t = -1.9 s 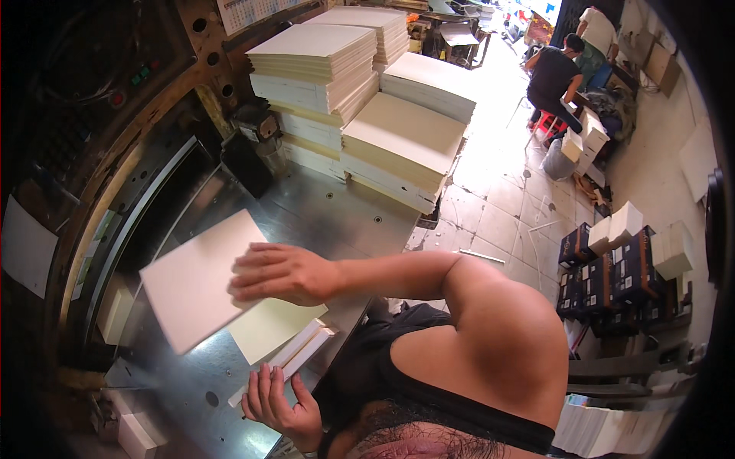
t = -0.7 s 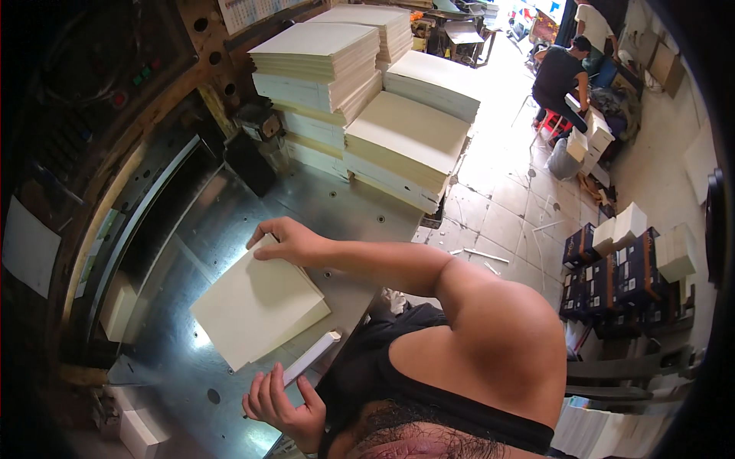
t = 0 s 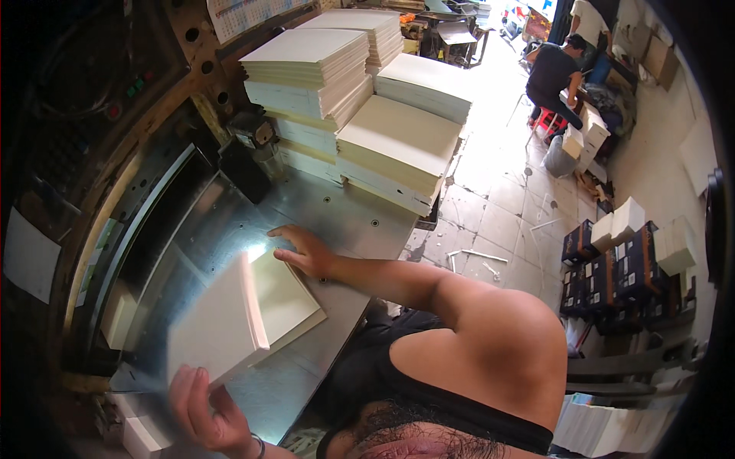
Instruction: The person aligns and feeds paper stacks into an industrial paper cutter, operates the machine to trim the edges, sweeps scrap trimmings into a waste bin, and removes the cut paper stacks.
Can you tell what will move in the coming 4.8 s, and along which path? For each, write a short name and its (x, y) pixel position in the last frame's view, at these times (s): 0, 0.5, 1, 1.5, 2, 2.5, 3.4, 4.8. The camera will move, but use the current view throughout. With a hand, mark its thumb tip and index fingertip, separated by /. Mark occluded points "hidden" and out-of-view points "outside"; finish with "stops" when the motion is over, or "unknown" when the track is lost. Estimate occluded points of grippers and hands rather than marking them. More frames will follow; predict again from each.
white and cream paper stack: (220, 327) (256, 300) (263, 315) (272, 398) (275, 406) (265, 366) (285, 367) (305, 382)
thin cream paper bundle: (281, 298) (289, 323) (292, 333) hidden hidden hidden hidden hidden
left hand: (219, 378)/(202, 369) (269, 338)/(234, 324) (253, 370)/(233, 357) (271, 442)/(245, 455) (280, 435)/(261, 439) (272, 409)/(239, 394) (294, 419)/(260, 410) (313, 411)/(297, 410)
right hand: (274, 256)/(272, 236) (277, 252)/(275, 232) (281, 295)/(263, 251) (275, 372)/(230, 344) (275, 381)/(243, 346) (297, 343)/(256, 301) (311, 354)/(283, 321) (325, 356)/(304, 348)

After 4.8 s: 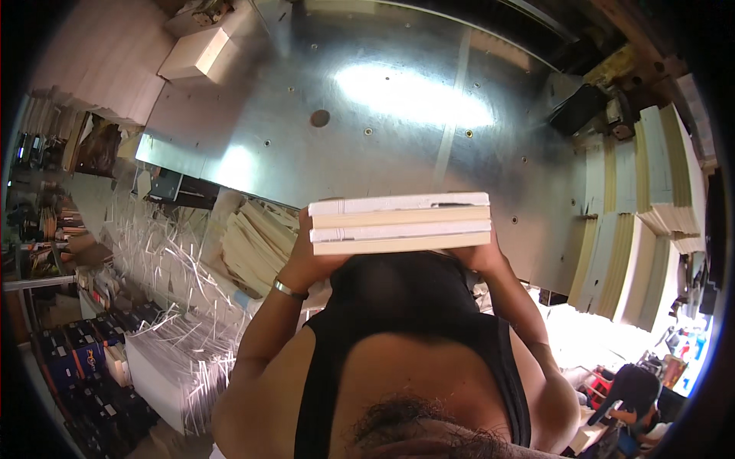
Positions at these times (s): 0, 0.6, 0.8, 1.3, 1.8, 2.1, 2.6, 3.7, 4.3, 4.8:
white and cream paper stack: (400, 223) (405, 212) (410, 209) (417, 192) (382, 126) (270, 59) (181, 41) (202, 36) stops
left hand: (367, 240)/(362, 221) (362, 236)/(354, 216) (368, 241)/(361, 214) (363, 241)/(356, 194) (254, 123)/(247, 116) (254, 116)/(220, 108) (257, 116)/(222, 107) unknown
right hand: (434, 236)/(439, 212) (449, 236)/(447, 204) (454, 235)/(454, 200) (453, 239)/(450, 195) (438, 167)/(410, 150) (282, 66)/(273, 72) (173, 45)/(181, 42) (193, 32)/(196, 33) outside/(356, 1) outside

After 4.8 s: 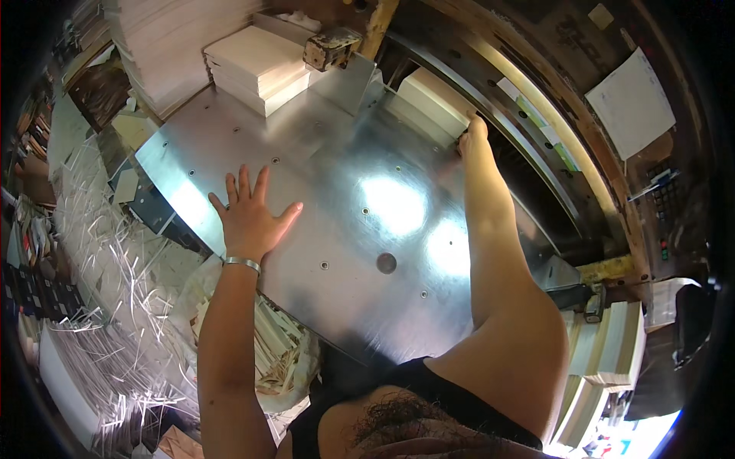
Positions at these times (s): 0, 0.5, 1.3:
cream paper stack: (436, 102) (422, 104) (482, 354)
left hand: (286, 213)/(251, 175) (273, 215)/(239, 178) (271, 193)/(239, 160)
right hand: (455, 109)/(457, 117) (424, 121)/(426, 128) (475, 379)/(487, 362)

